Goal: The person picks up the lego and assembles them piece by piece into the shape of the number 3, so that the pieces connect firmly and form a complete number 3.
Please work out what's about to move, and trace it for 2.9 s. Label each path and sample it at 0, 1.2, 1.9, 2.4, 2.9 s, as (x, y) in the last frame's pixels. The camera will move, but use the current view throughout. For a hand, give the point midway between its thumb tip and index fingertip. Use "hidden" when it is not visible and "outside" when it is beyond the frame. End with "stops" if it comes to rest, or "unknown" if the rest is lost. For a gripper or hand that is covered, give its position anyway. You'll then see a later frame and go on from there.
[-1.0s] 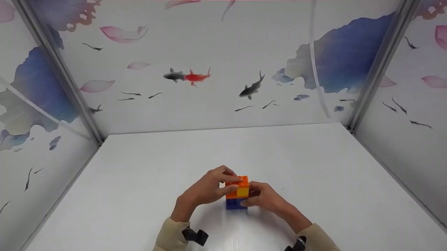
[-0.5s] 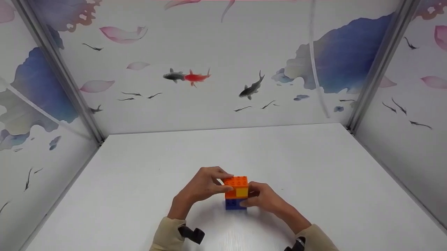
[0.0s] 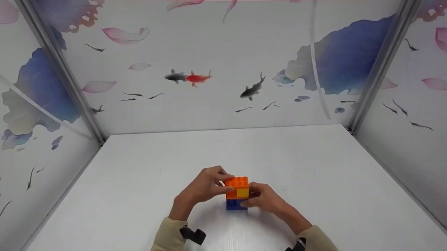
orange, yellow and blue lego number 3: (237, 194) (241, 179) (244, 167) (240, 173) (240, 177)
left hand: (238, 183) (232, 165) (237, 174) (235, 179) (234, 182)
right hand: (243, 196) (251, 176) (252, 168) (249, 174) (247, 178)

